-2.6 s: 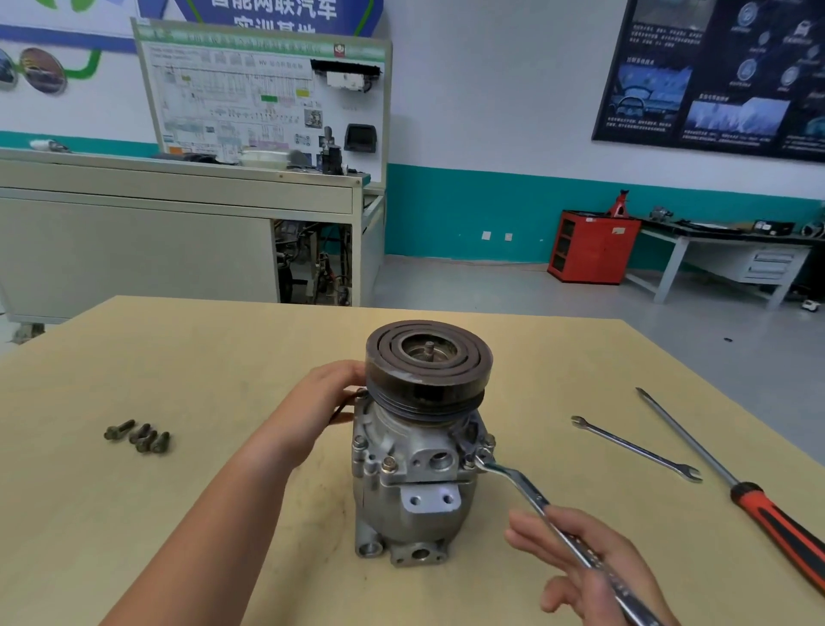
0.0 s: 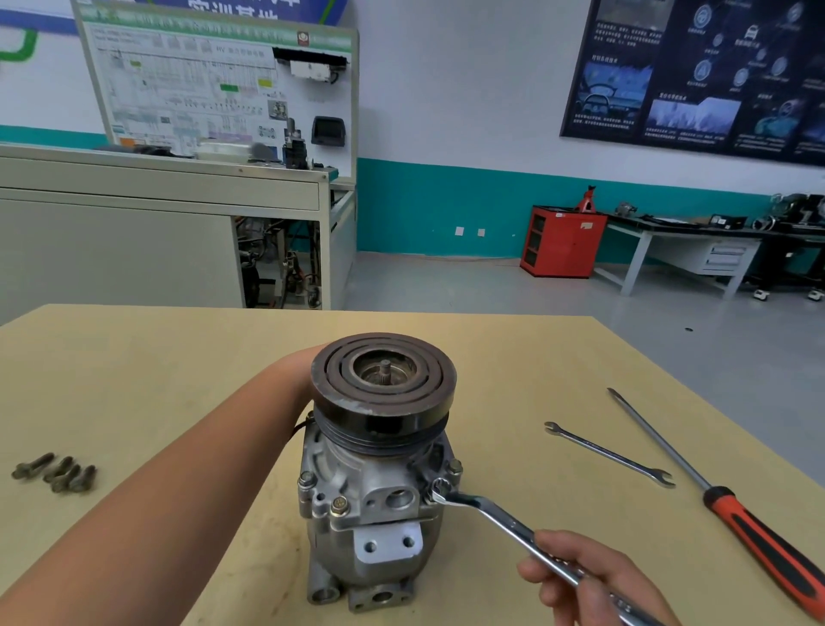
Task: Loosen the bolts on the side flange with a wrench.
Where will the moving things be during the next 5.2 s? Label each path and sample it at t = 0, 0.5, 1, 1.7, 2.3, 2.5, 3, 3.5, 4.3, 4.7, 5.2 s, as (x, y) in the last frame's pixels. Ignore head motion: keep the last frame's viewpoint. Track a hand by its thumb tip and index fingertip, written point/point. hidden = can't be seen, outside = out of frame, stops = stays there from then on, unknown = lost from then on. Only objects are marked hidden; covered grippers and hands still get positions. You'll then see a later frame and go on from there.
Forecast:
chrome offset ring wrench: hidden hidden (509, 427) (526, 620) (511, 424) (565, 466) (478, 624) (518, 453) (447, 598) (496, 453) (519, 553)

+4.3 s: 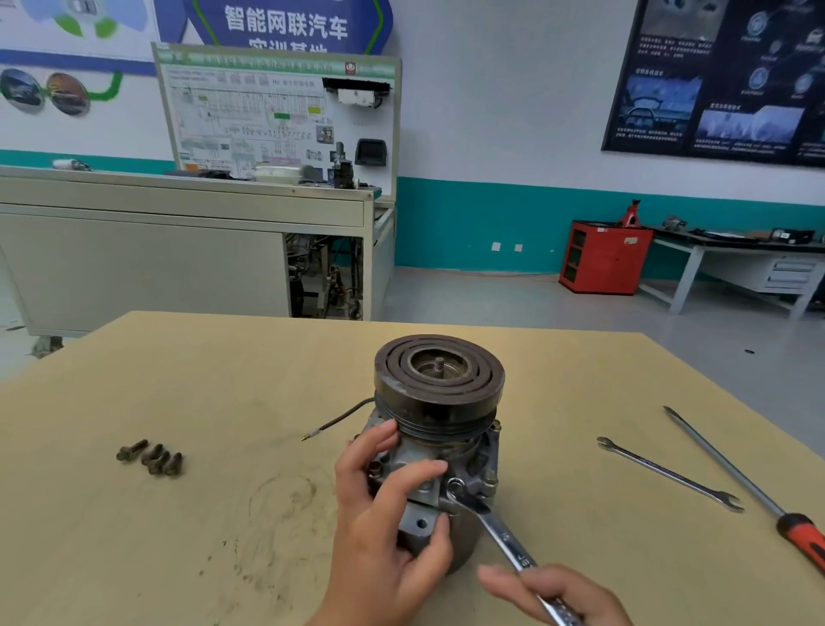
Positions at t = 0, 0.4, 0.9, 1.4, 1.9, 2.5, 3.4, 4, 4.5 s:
chrome offset ring wrench: (531, 574) (558, 457) (591, 548) (600, 487) (624, 567) (608, 497) (549, 567) (563, 451) (562, 566)
left hand: (441, 511)/(448, 460) (440, 508)/(472, 482) (441, 509)/(446, 458) (444, 511)/(467, 489) (442, 511)/(440, 452) (442, 507)/(465, 475) (443, 507)/(454, 453) (447, 508)/(454, 444) (446, 510)/(456, 461)
right hand: outside (576, 450)/(545, 438) (674, 476)/(587, 450) (572, 453)/(550, 456) outside/(571, 557) (571, 451)/(531, 452) (577, 544)/(537, 493) (580, 418)/(545, 423) (580, 547)/(537, 505)

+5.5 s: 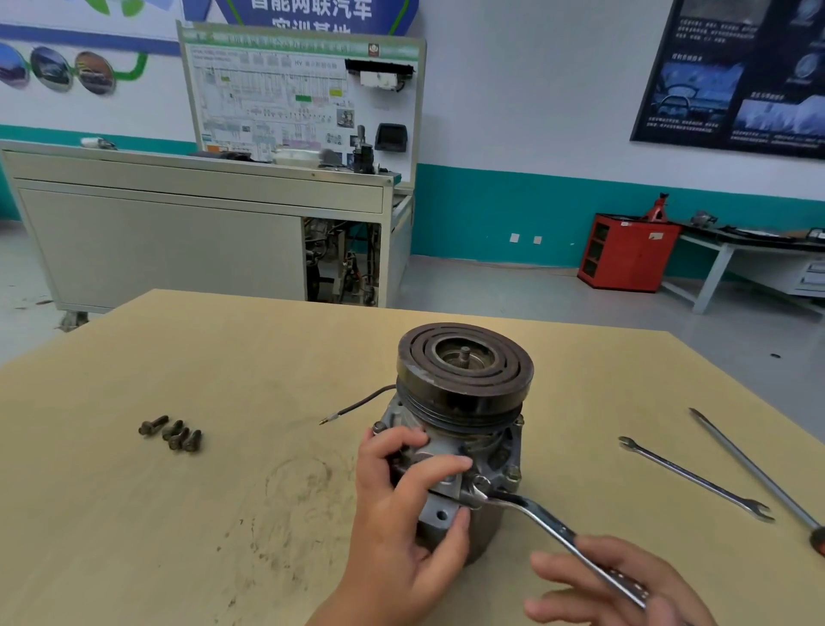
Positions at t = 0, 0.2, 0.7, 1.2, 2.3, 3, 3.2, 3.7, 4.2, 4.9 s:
chrome offset ring wrench: (606, 570) (589, 571) (569, 439) (599, 569) (616, 560) (570, 458) (649, 481) (606, 575) (596, 457) (622, 567)
left hand: (471, 504)/(473, 454) (469, 501)/(482, 451) (468, 500)/(486, 478) (470, 500)/(474, 452) (470, 500)/(473, 450) (460, 497)/(495, 464) (466, 500)/(468, 432) (469, 504)/(478, 458) (466, 500)/(493, 470) (469, 503)/(485, 459)
right hand: (618, 539)/(563, 506) outside/(565, 589) (579, 425)/(555, 427) outside/(590, 571) (807, 604)/(613, 592) (567, 455)/(549, 438) (619, 464)/(610, 472) (539, 580)/(549, 582) (575, 462)/(556, 451) (671, 537)/(574, 497)

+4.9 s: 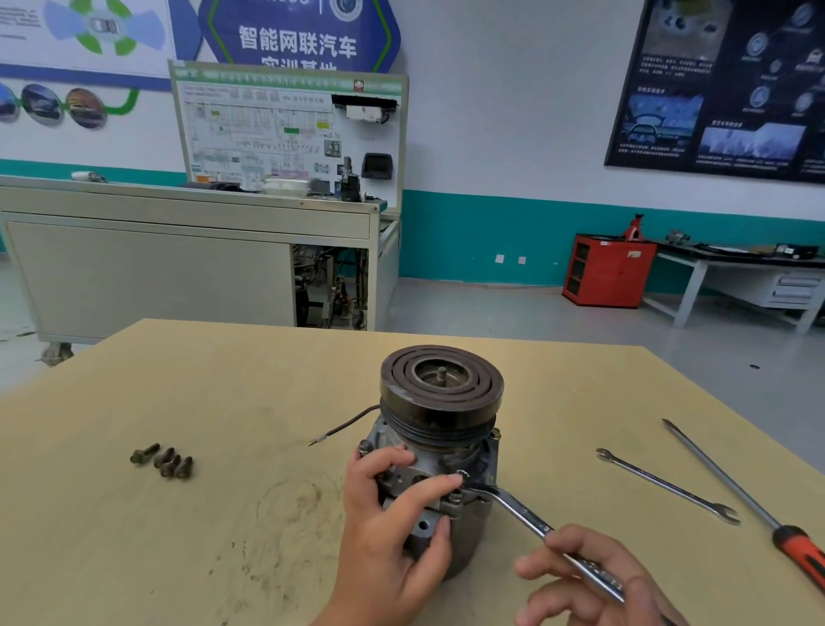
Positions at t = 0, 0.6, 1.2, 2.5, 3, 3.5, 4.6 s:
chrome offset ring wrench: (577, 558) (614, 530) (643, 535) (615, 489) (605, 513) (592, 549) hidden
left hand: (449, 513)/(461, 470) (444, 513)/(464, 484) (446, 513)/(452, 457) (441, 515)/(451, 454) (443, 515)/(450, 452) (441, 515)/(463, 480) (446, 515)/(457, 468)
right hand: (616, 528)/(537, 498) (565, 496)/(532, 492) (636, 496)/(580, 468) (614, 453)/(557, 455) unknown

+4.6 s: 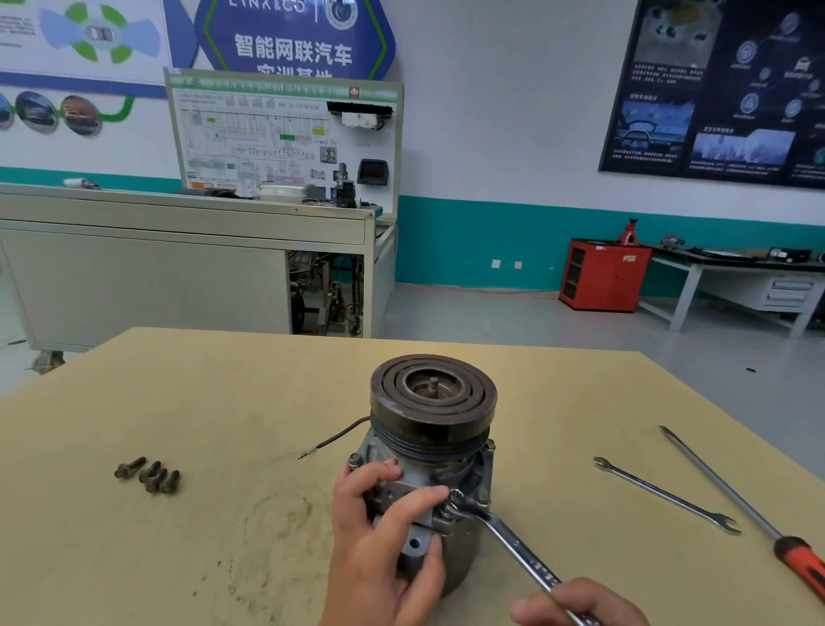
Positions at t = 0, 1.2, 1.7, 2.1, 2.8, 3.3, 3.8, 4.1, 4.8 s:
chrome offset ring wrench: hidden hidden (534, 455) (537, 457) (543, 462) (599, 594) (601, 564) (541, 458) (549, 590)
left hand: (438, 532)/(449, 484) (438, 533)/(443, 469) (433, 527)/(462, 485) (437, 534)/(437, 471) (437, 531)/(462, 493) (440, 535)/(442, 478) (436, 529)/(455, 489) (438, 530)/(462, 484) (438, 532)/(449, 471)

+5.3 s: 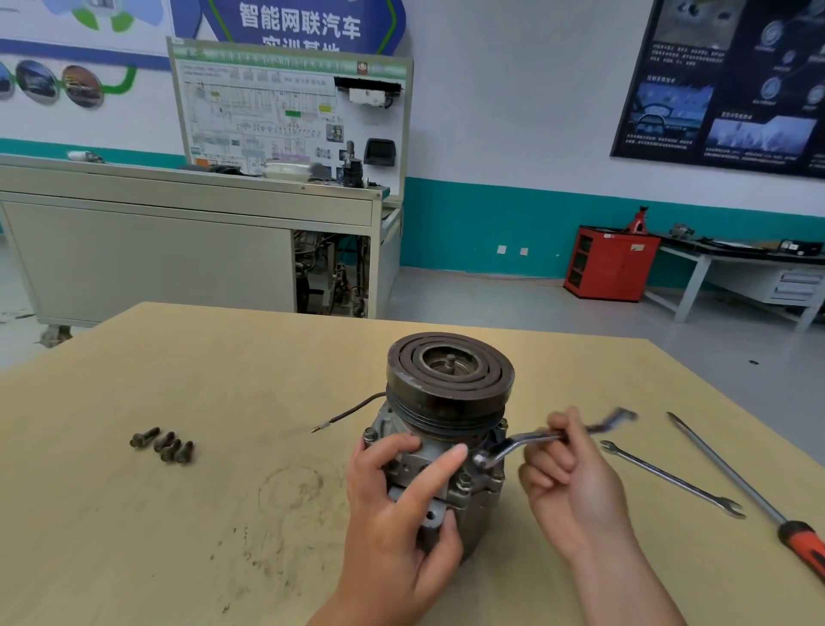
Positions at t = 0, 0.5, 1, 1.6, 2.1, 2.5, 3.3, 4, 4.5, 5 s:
chrome offset ring wrench: (557, 434) (567, 546) (565, 434) (565, 567) (546, 441) (654, 524) (553, 434) (621, 553) (596, 438) (574, 551)
left hand: (452, 507)/(467, 442) (451, 515)/(464, 452) (448, 514)/(461, 437) (449, 518)/(462, 450) (450, 513)/(477, 473) (450, 513)/(453, 435) (449, 514)/(466, 443) (448, 514)/(470, 459) (449, 514)/(452, 434) (447, 516)/(465, 451)
right hand: (581, 410)/(564, 426) outside/(568, 597) (576, 416)/(561, 422) (574, 547)/(535, 492) (553, 425)/(531, 426) (666, 489)/(624, 509) (565, 430)/(555, 420) (639, 482)/(581, 527) (621, 410)/(599, 435) (592, 505)/(548, 466)

